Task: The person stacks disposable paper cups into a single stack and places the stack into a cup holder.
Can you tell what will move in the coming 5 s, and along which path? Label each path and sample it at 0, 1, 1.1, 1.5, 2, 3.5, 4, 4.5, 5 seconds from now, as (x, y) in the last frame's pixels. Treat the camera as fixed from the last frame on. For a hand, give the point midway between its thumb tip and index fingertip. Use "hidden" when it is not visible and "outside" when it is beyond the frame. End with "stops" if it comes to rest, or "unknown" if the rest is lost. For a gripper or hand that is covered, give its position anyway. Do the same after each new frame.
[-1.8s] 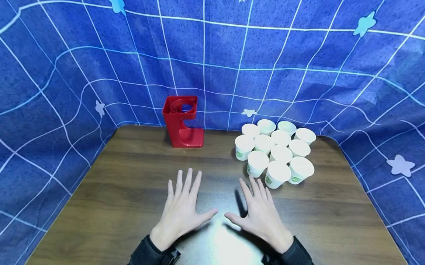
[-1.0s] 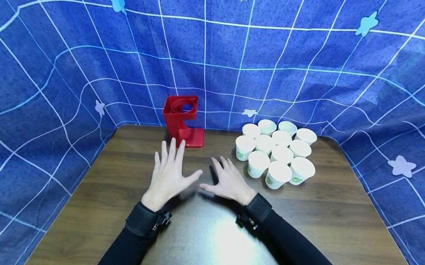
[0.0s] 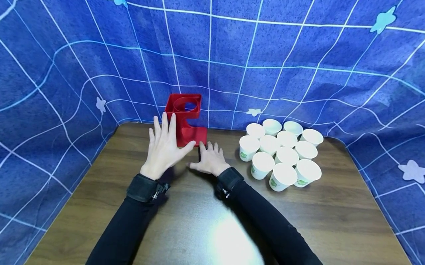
red plastic cup holder: (185, 120) (187, 122) (188, 122) (192, 129) (196, 136) (202, 150) (202, 154) stops
left hand: (180, 128) (181, 125) (181, 126) (182, 131) (180, 135) (183, 148) (183, 153) (182, 155) (180, 158)
right hand: (190, 153) (191, 154) (192, 156) (197, 163) (207, 167) (213, 182) (214, 185) (213, 186) (211, 188)

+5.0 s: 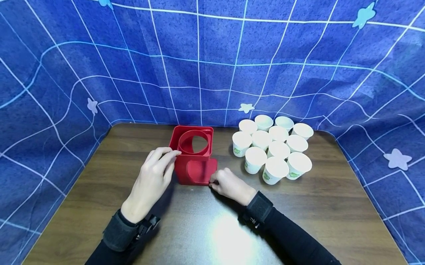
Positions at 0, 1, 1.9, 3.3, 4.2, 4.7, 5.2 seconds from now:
left hand: (173, 157) (167, 158) (160, 190) (216, 193) unknown
right hand: (206, 186) (201, 187) (210, 195) (240, 189) (241, 191) (248, 189) (263, 179)

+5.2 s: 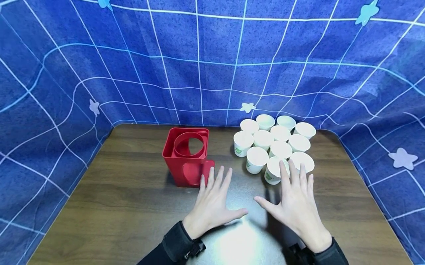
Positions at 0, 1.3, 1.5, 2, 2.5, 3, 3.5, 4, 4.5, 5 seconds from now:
white paper cup: (256, 160) (256, 160) (256, 160) (258, 158) (258, 158) (252, 165) (243, 176) (232, 187) (223, 196) (221, 200)
left hand: (234, 189) (251, 160) (252, 159) (252, 155) (253, 156) (248, 161) (237, 174) (228, 185) (218, 196) (217, 198)
right hand: (265, 180) (279, 177) (279, 177) (279, 178) (279, 179) (275, 180) (270, 182) (258, 188) (250, 192) (247, 195)

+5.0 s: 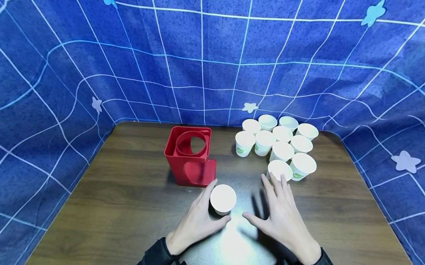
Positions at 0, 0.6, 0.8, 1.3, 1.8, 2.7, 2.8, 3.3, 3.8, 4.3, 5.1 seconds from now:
white paper cup: (280, 172) (280, 172) (280, 172) (280, 172) (280, 172) (276, 172) (276, 172) (274, 176) (269, 179) (266, 174) (240, 181)
right hand: (248, 195) (242, 201) (246, 197) (275, 181) (284, 175) (273, 171) (273, 171) (273, 175) (267, 178) (265, 174) (239, 181)

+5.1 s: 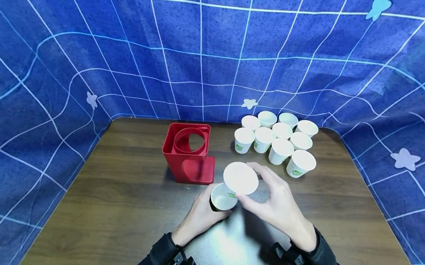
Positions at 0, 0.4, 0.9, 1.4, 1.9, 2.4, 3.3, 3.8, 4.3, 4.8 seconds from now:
white paper cup: (240, 180) (231, 186) (229, 189) (226, 190) (226, 193) stops
right hand: (238, 180) (229, 185) (227, 189) (226, 190) (226, 192) (224, 195) (224, 198) (226, 197) (245, 177) (279, 151)

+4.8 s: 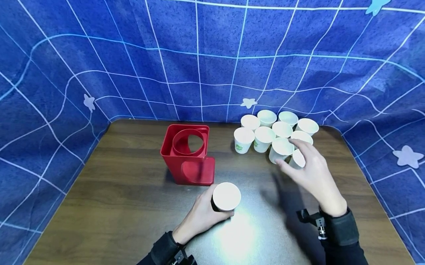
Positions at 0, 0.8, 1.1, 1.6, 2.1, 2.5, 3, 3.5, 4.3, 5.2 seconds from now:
white paper cup: (297, 160) (297, 160) (300, 161) (301, 161) (301, 159) (303, 158) (305, 154) (297, 152) (276, 162) (250, 178)
right hand: (279, 151) (298, 148) (295, 153) (295, 157) (297, 155) (299, 153) (298, 148) (292, 147) (268, 159) (241, 176)

